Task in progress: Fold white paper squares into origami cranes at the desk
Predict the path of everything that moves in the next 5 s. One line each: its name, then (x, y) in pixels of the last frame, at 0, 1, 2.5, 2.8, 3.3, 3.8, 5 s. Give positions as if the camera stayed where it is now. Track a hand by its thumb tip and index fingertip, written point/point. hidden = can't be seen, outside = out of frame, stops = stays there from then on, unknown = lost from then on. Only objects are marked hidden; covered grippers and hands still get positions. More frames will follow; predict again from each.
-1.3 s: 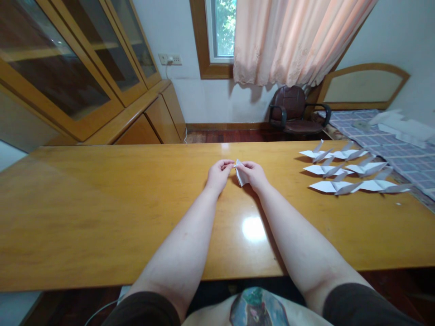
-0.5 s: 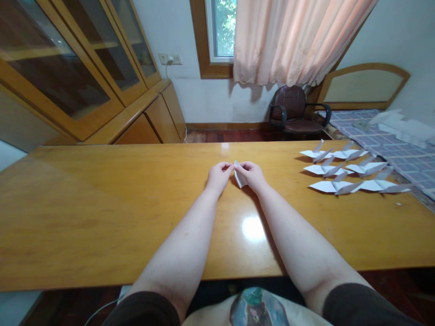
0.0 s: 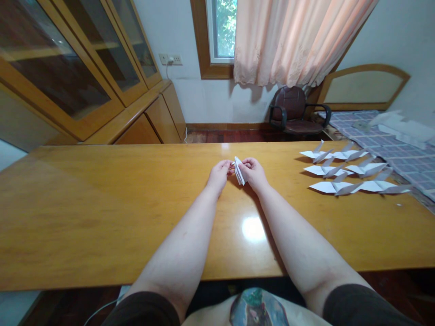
left hand: (231, 162)/(234, 165) (233, 163)/(231, 163) (233, 169)/(233, 165) (232, 171)/(234, 168) (237, 168)/(233, 167) (236, 170)/(234, 172) (233, 167)/(236, 169)
right hand: (238, 164)/(242, 164) (237, 168)/(237, 164) (238, 169)/(238, 166) (240, 166)/(238, 167) (238, 168)/(243, 165) (235, 170)/(238, 174) (233, 172)/(233, 171)

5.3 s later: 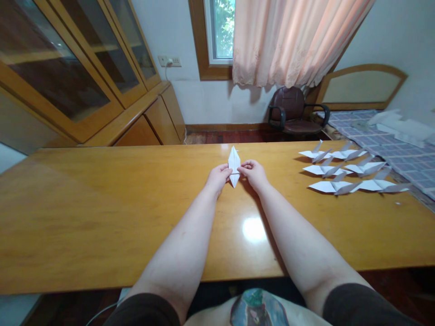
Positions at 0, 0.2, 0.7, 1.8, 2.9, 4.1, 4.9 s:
white paper origami crane: (234, 168) (235, 169) (234, 170) (235, 171) (232, 178) stops
left hand: (235, 170)/(235, 165) (234, 170)/(229, 161) (232, 170)/(228, 166) (231, 168)/(231, 166) (230, 177)/(229, 179) stops
right hand: (237, 168)/(243, 166) (238, 167)/(241, 162) (238, 168)/(240, 164) (237, 166)/(236, 167) (236, 176)/(234, 174) stops

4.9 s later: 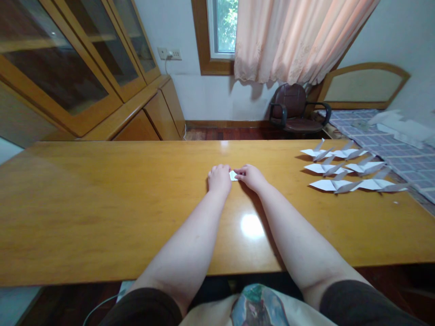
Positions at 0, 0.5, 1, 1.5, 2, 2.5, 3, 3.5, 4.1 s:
left hand: (230, 172)/(230, 172) (237, 185)/(232, 177) (242, 187)/(228, 172) (245, 190)/(232, 174) stops
right hand: (236, 177)/(233, 172) (235, 176)/(233, 172) (236, 176)/(233, 171) (236, 176)/(234, 171) (235, 175)/(235, 175) (239, 179)/(239, 182) (239, 176)/(238, 181) (238, 172)/(237, 175) (240, 169)/(239, 172)

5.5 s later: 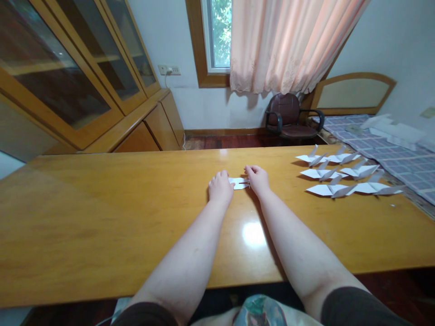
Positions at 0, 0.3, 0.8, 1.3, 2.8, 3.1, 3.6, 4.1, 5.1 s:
white paper origami crane: (237, 183) (233, 172) (236, 171) (232, 176) (235, 171) stops
left hand: (233, 184)/(228, 177) (228, 173)/(227, 175) (238, 172)/(234, 176) (229, 169)/(229, 170) (226, 167)/(227, 169) (226, 168)/(227, 168) (226, 167)/(227, 169) (221, 167)/(225, 172) (229, 169)/(230, 170)
right hand: (246, 166)/(244, 172) (256, 161)/(255, 163) (237, 170)/(237, 172) (237, 175)/(236, 179) (246, 165)/(242, 172) (246, 164)/(244, 171) (249, 163)/(248, 173) (250, 162)/(250, 173) (242, 167)/(242, 170)

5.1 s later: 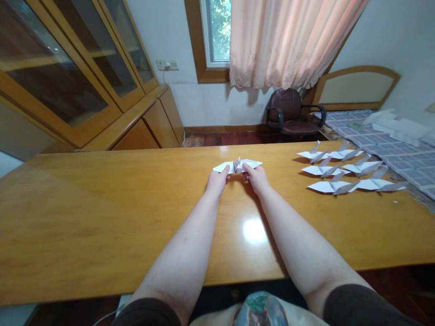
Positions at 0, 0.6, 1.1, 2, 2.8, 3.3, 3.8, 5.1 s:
white paper origami crane: (237, 167) (236, 165) (238, 167) (240, 170) (237, 163) (386, 200) (368, 200) (380, 198)
left hand: (229, 166)/(231, 167) (217, 164)/(220, 168) (221, 169)/(220, 172) (220, 169)/(219, 171) (213, 165)/(217, 169) (214, 167)/(218, 170) (215, 167)/(218, 170) (228, 184)/(213, 171)
right hand: (243, 164)/(242, 167) (250, 160)/(250, 167) (252, 161)/(253, 167) (248, 163)/(250, 165) (245, 160)/(247, 166) (404, 204)/(403, 213) (382, 200)/(380, 206) (237, 185)/(252, 167)

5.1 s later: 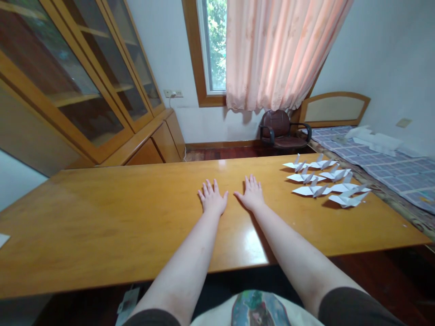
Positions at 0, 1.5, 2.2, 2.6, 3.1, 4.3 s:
white paper origami crane: (347, 198) (347, 198) (347, 198) (345, 197) hidden (232, 185)
left hand: (227, 191)/(214, 180) (228, 192)/(214, 183) (218, 184)/(220, 186) (217, 184)/(219, 186) (219, 184)/(221, 185) (232, 187)/(230, 184)
right hand: (235, 192)/(247, 176) (234, 192)/(246, 179) (342, 188)/(366, 186) (348, 199)/(354, 201) unknown

